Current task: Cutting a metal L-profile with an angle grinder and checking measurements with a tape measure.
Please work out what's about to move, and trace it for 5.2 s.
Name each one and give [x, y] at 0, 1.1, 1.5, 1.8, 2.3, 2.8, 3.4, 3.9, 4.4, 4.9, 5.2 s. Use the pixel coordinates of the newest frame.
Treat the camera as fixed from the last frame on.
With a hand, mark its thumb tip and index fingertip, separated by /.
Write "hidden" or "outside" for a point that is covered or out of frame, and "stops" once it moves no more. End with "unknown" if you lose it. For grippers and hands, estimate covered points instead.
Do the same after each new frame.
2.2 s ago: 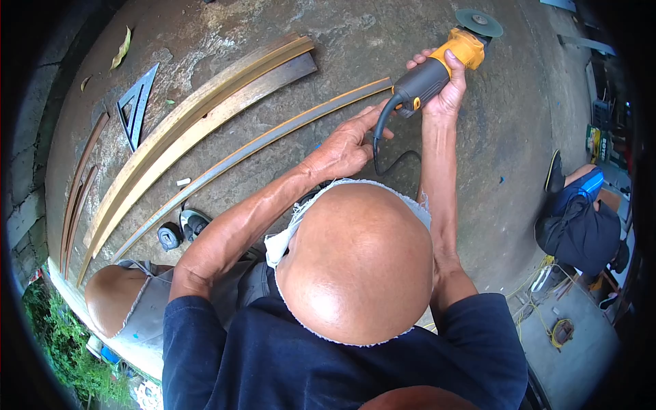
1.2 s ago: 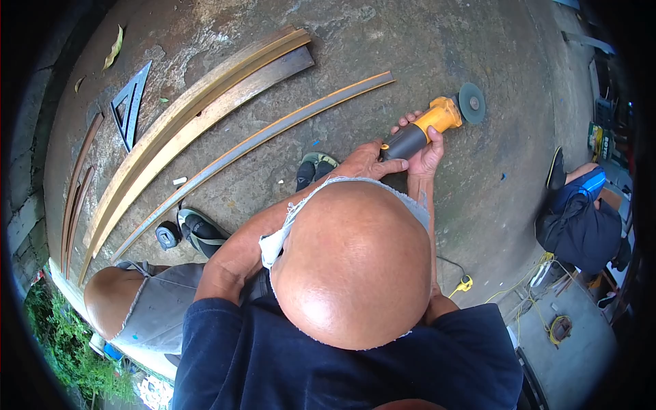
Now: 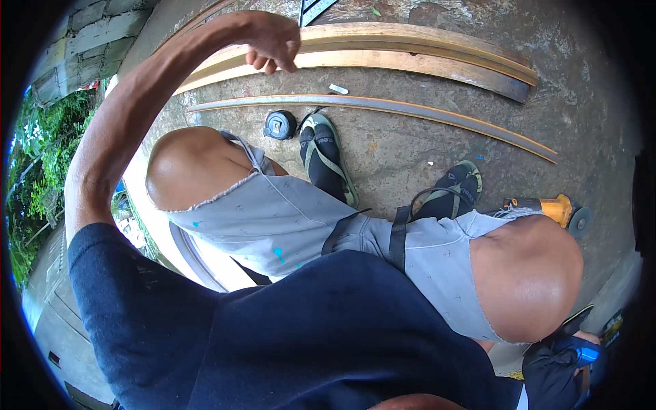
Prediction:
small white chalk piece: [338, 89] [349, 81] [354, 78] [371, 72] [386, 95] [408, 108] [419, 125] [437, 107] [413, 133] [413, 136] [416, 130]
thin rusty metal L-profile: [381, 105] [381, 105] [381, 105] [381, 105] [381, 105] [386, 111] [385, 85] [385, 76] stops
left hand: [292, 71]/[276, 72] [339, 96]/[345, 92] [357, 85]/[358, 79] [372, 79]/[373, 73] [381, 96]/[383, 92] [378, 119]/[382, 98] [366, 93]/[365, 88] [368, 84]/[367, 78] stops
right hand: [513, 196]/[512, 196] [417, 99]/[417, 89] [422, 102]/[424, 99] [399, 93]/[398, 85] [388, 103]/[389, 99] [411, 123]/[410, 112] [427, 139]/[423, 127] [439, 127]/[440, 115] [427, 139]/[429, 129] [424, 141]/[425, 133] [422, 141]/[423, 133]

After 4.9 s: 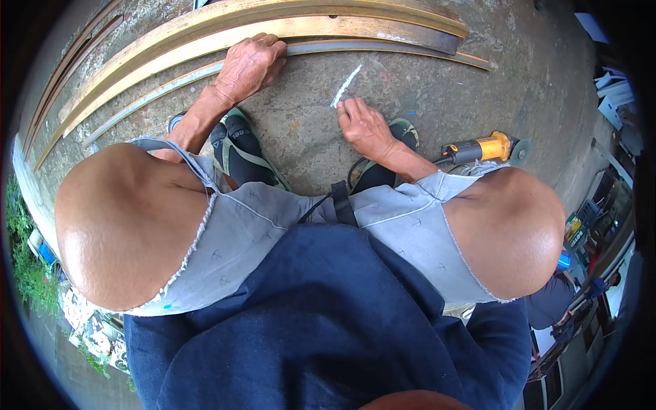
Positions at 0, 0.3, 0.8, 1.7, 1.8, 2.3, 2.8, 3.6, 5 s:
small white chalk piece: [338, 105] [341, 98] [346, 71] [361, 73] [350, 88] [359, 72] [361, 74] [355, 81] [347, 64]
thin rusty metal L-profile: [293, 48] [291, 48] [277, 48] stops
left hand: [281, 57]/[277, 50] [283, 55]/[281, 49] [336, 88]/[341, 69] [316, 72]/[313, 65] [316, 72]/[313, 65] [317, 71]/[314, 65] [314, 70]/[311, 65] [308, 70]/[306, 66] [327, 80]/[337, 57]
right hand: [350, 108]/[350, 99] [347, 107]/[347, 99] [358, 74]/[346, 69] [365, 85]/[359, 75] [355, 102]/[350, 92] [364, 76]/[362, 69] [366, 81]/[366, 77] [361, 96]/[358, 94] [361, 65]/[347, 60]

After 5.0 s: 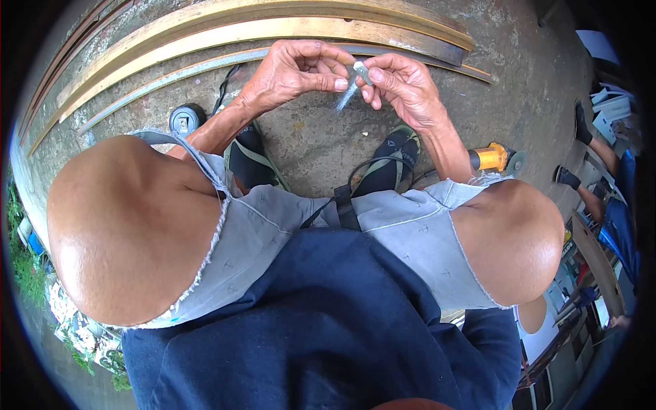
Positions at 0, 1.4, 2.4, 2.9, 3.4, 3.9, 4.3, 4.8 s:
small white chalk piece: [362, 71] [369, 75] [354, 123] stops
thin rusty metal L-profile: [269, 52] [269, 52] [281, 51] [312, 78] [266, 74] stops
black and red tape measure: [187, 120] [187, 120] [187, 120] [187, 120] [187, 120] [192, 120] [180, 72] outside
left hand: [341, 85]/[352, 63] [327, 65]/[325, 59] [270, 72]/[276, 59] [305, 80]/[303, 75] [154, 107]/[142, 109] [208, 135]/[174, 99] [210, 100]/[152, 22] [208, 5]/outside
right hand: [376, 73]/[362, 67] [371, 97]/[362, 85] [390, 76]/[388, 64] [383, 87]/[381, 69] [394, 84]/[389, 73] [347, 78]/[340, 57] outside/[241, 38] outside

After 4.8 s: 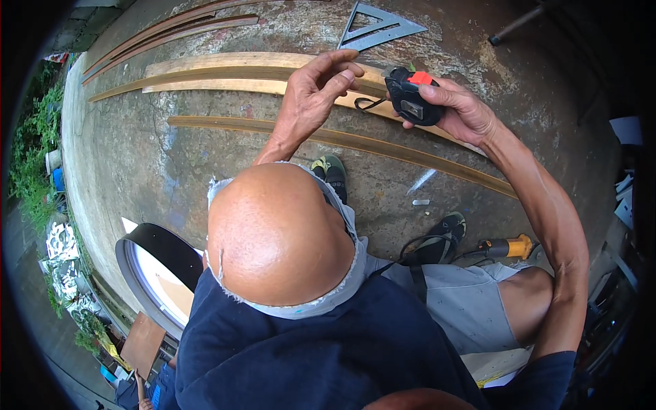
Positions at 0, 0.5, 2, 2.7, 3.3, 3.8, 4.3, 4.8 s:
black and red tape measure: [414, 96] [391, 133] [437, 172] [432, 169] [483, 199] [545, 219] [546, 216] [544, 213]
left hand: [354, 78]/[354, 55] [373, 130]/[368, 123] [207, 123]/[199, 128] [196, 129]/[185, 137] [347, 154]/[358, 123] [339, 146]/[349, 126] [335, 144]/[340, 127] [333, 141]/[338, 130]
right hand: [425, 84]/[394, 81] [388, 161]/[377, 115] [434, 182]/[432, 148] [428, 177]/[423, 145] [474, 213]/[480, 184] [533, 229]/[539, 203] [535, 224]/[536, 210] [538, 224]/[537, 216]

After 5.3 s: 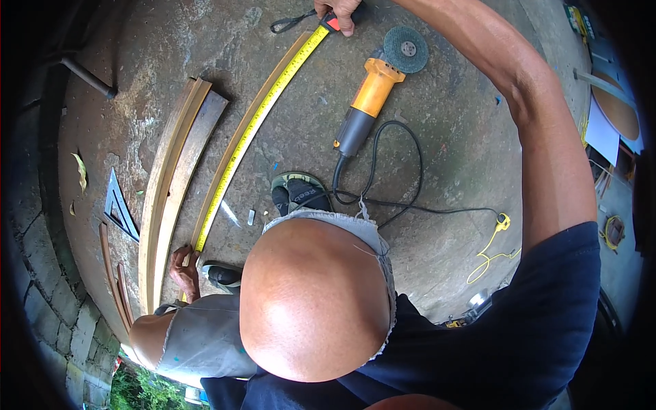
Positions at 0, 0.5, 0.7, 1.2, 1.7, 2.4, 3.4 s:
black and red tape measure: [332, 20] [332, 20] [335, 20] [297, 35] [234, 150] [220, 237] [203, 279]
left hand: [197, 253]/[190, 248] [197, 254]/[190, 248] [200, 252]/[192, 247] [194, 245]/[190, 244] [180, 258]/[175, 255] [157, 252]/[171, 232] [189, 272]/[196, 268]
right hand: [354, 30]/[341, 27] [355, 30]/[343, 26] [358, 32]/[329, 15] [359, 22]/[326, 14] [285, 128]/[264, 110] [219, 256]/[212, 228] [196, 240]/[193, 217]

